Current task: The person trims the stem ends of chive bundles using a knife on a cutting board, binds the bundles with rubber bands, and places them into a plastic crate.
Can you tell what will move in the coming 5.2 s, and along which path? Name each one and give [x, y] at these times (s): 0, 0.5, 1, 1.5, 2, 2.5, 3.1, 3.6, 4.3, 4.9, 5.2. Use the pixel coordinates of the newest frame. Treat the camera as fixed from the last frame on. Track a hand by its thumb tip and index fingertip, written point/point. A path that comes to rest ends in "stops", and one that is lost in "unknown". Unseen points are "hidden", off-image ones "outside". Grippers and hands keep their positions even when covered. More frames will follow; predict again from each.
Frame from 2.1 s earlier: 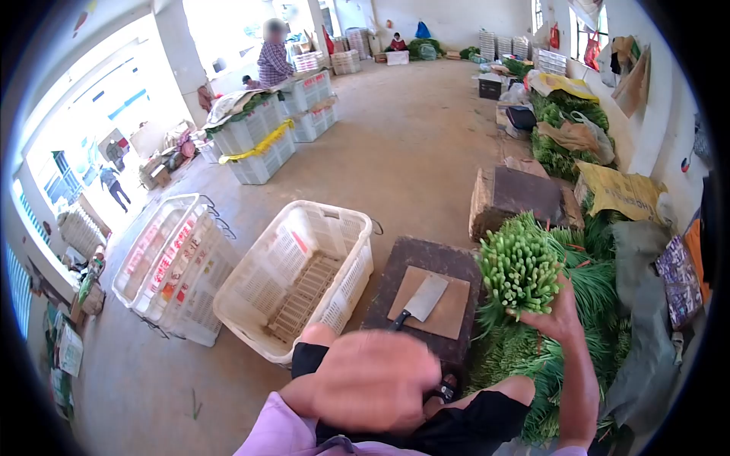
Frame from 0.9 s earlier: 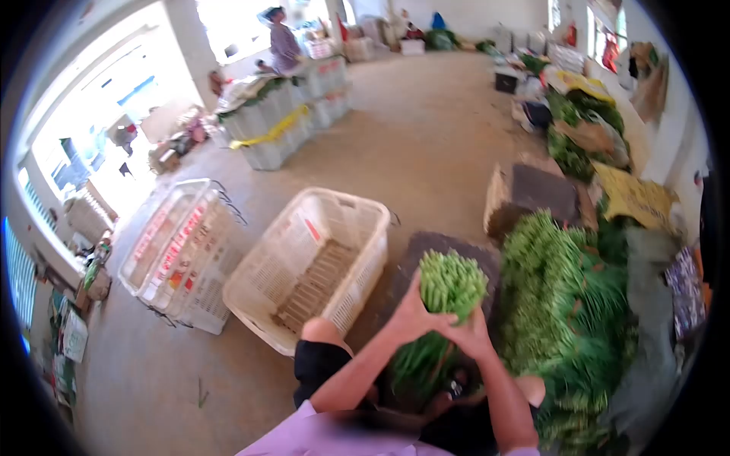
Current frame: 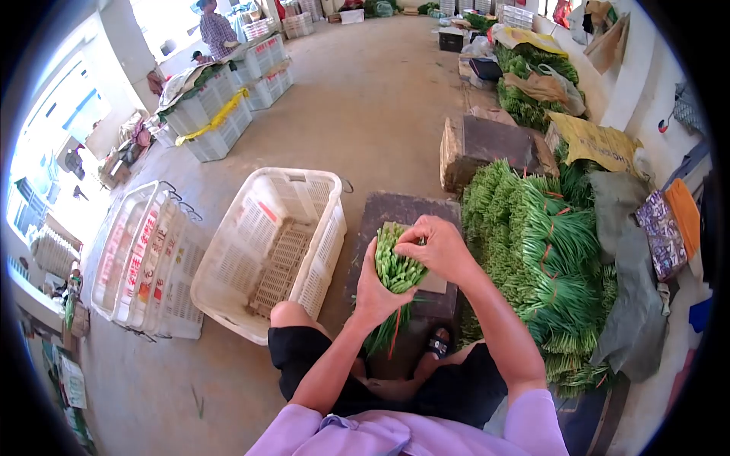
chive bundle tied with a red band: [395, 279] [396, 274] [394, 276] [339, 260] [346, 231] [360, 265] [361, 262] [366, 265] stops
cleaver with a black handle: [409, 255] [409, 255] [409, 255] [409, 255] [407, 248] [481, 245] [461, 257] [455, 264] [444, 269] [426, 259] [445, 247]
left hand: [414, 284]/[376, 236] [416, 289]/[378, 240] [413, 289]/[376, 241] [343, 258]/[321, 233] [360, 240]/[335, 196] [398, 282]/[403, 240] [410, 278]/[407, 249] [413, 276]/[411, 253] [408, 273]/[407, 256] [407, 271]/[407, 255] [407, 278]/[409, 251]
right hand: [401, 248]/[406, 243] [407, 249]/[415, 241] [413, 236]/[417, 238] [427, 283]/[427, 280] [387, 285]/[390, 281] [450, 293]/[461, 285] [434, 299]/[440, 288] [432, 303]/[438, 298] [429, 299]/[433, 299] [418, 280]/[421, 279] [435, 273]/[439, 271]

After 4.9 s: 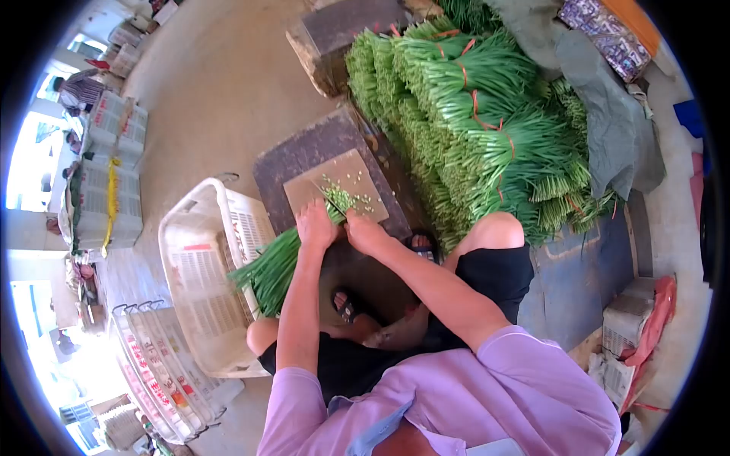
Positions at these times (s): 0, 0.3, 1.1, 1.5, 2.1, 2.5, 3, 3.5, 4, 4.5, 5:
chive bundle tied with a red band: [285, 249] [285, 256] [284, 299] [286, 311] [295, 314] [292, 319] [294, 298] [249, 271] [294, 237] [288, 252] [263, 257]
cleaver with a black handle: [333, 205] [342, 177] [332, 191] stops
left hand: [333, 219]/[321, 205] [334, 231]/[316, 205] [296, 289]/[241, 262] [301, 299]/[245, 269] [275, 323]/[224, 269] [285, 316]/[233, 259] [297, 284]/[250, 249] [203, 340]/[167, 312] [271, 298]/[285, 265] [277, 255]/[287, 241] [265, 266]/[272, 250]
right hand: [347, 224]/[351, 219] [358, 206]/[361, 200] [296, 293]/[293, 287] [297, 309]/[295, 304] [308, 293]/[300, 255] [284, 338]/[252, 292] [295, 213]/[297, 224] [280, 271]/[253, 274] [317, 258]/[308, 249] [324, 259]/[333, 227] [325, 351]/[327, 346]

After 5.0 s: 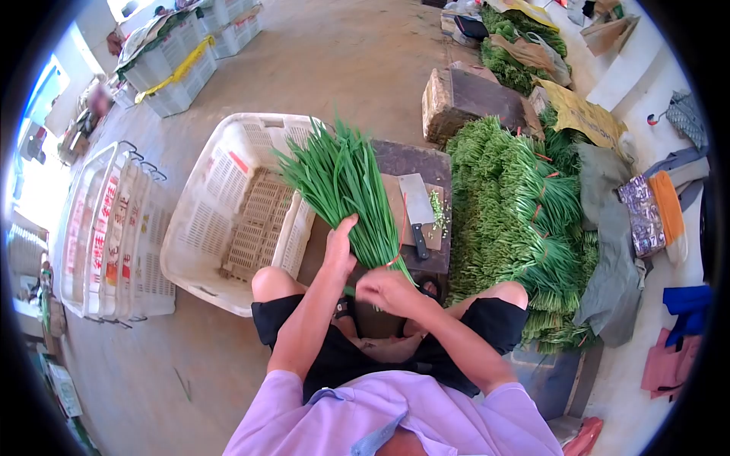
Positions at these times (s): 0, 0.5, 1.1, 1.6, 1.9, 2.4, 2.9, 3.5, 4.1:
chive bundle tied with a red band: [351, 205] [362, 217] [351, 215] [362, 214] [366, 214] [374, 220] [362, 209] [353, 199] [355, 201]
left hand: [353, 213]/[359, 206] [357, 209]/[368, 204] [353, 216]/[358, 212] [349, 208]/[363, 203] [357, 213]/[367, 208] [361, 207]/[379, 206] [350, 216]/[362, 213] stops
right hand: [364, 314]/[365, 311] [397, 229]/[401, 230] [368, 261]/[373, 258] [414, 236]/[415, 236] [389, 245]/[422, 205] [387, 251]/[403, 221] [361, 227]/[363, 222] [357, 215]/[361, 211] [358, 221]/[363, 218]

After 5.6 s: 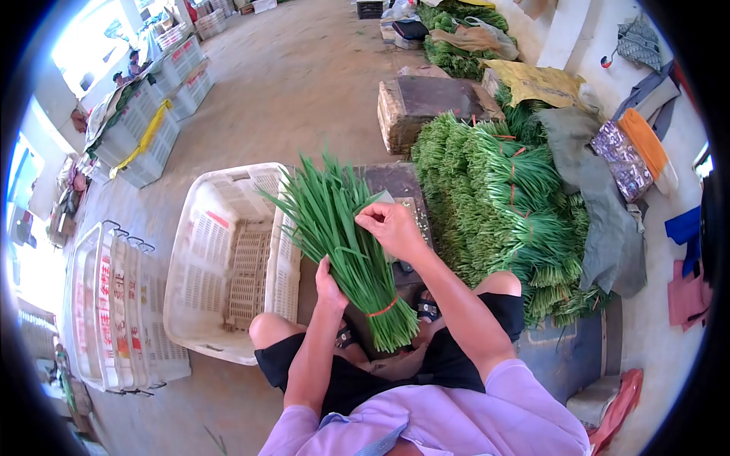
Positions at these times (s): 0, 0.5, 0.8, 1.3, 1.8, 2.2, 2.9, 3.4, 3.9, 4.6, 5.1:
chive bundle tied with a red band: [348, 251] [353, 249] [347, 254] [349, 248] [350, 244] [357, 243] [363, 253] [364, 245] [363, 241] [368, 242] [370, 240]
left hand: [328, 256]/[346, 246] [330, 255]/[349, 245] [322, 254]/[340, 243] [306, 258]/[331, 242] [348, 259]/[349, 250] [342, 260]/[345, 250] [358, 259]/[357, 248] [352, 267]/[353, 256] [354, 267]/[354, 260] [362, 269]/[364, 267] [364, 270]/[365, 264]
right hand: [357, 217]/[360, 216] [370, 212]/[369, 218] [426, 225]/[424, 224] [365, 286]/[366, 268] [353, 274]/[373, 250] [370, 252]/[375, 239] [370, 293]/[383, 269] [379, 252]/[380, 244] [394, 280]/[408, 277] [394, 222]/[397, 216] [373, 243]/[372, 239]

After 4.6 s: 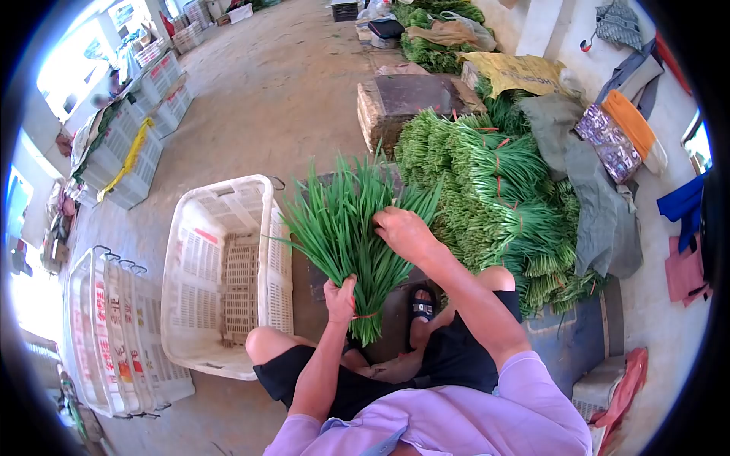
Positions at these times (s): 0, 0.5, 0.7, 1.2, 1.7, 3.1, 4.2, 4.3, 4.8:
chive bundle tied with a red band: [356, 249] [357, 246] [356, 245] [356, 243] [353, 244] [338, 249] stops
left hand: [352, 276]/[354, 274] [354, 277]/[355, 271] [352, 276]/[353, 272] [353, 276]/[354, 273] [347, 273]/[348, 267] [339, 267]/[338, 257] [340, 270]/[340, 261] [339, 268]/[338, 259] [335, 268]/[332, 258]
right hand: [379, 227]/[382, 221] [358, 251]/[358, 247] [343, 251]/[342, 240] [345, 248]/[346, 238] [363, 310]/[357, 307] [352, 276]/[352, 272] [358, 242]/[358, 244] [362, 260]/[362, 260] [369, 296]/[366, 293]

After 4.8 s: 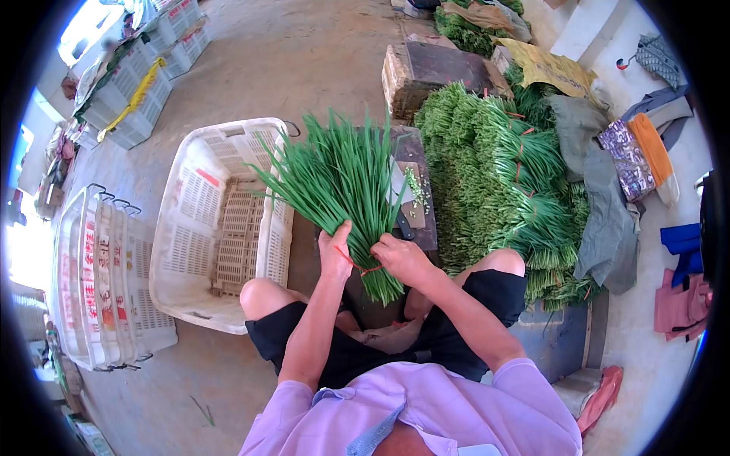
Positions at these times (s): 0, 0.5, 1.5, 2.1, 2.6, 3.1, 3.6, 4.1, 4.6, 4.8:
chive bundle tied with a red band: [351, 205] [352, 206] [362, 201] [359, 204] [358, 205] [369, 215] [365, 207] stops
left hand: [348, 222]/[345, 211] [346, 221]/[344, 212] [357, 227]/[353, 216] [356, 226]/[353, 215] [347, 223]/[345, 211] [332, 217]/[348, 209] [353, 226]/[352, 218] [362, 228]/[363, 217] [363, 227]/[367, 222] [360, 229]/[366, 225]
right hand: [379, 258]/[377, 253] [372, 239]/[370, 236] [364, 202]/[364, 196] [367, 220]/[364, 212] [399, 249]/[397, 255] [374, 235]/[382, 217] [383, 220]/[384, 211] [377, 224]/[402, 194] [367, 215]/[366, 205] [361, 216]/[357, 207]

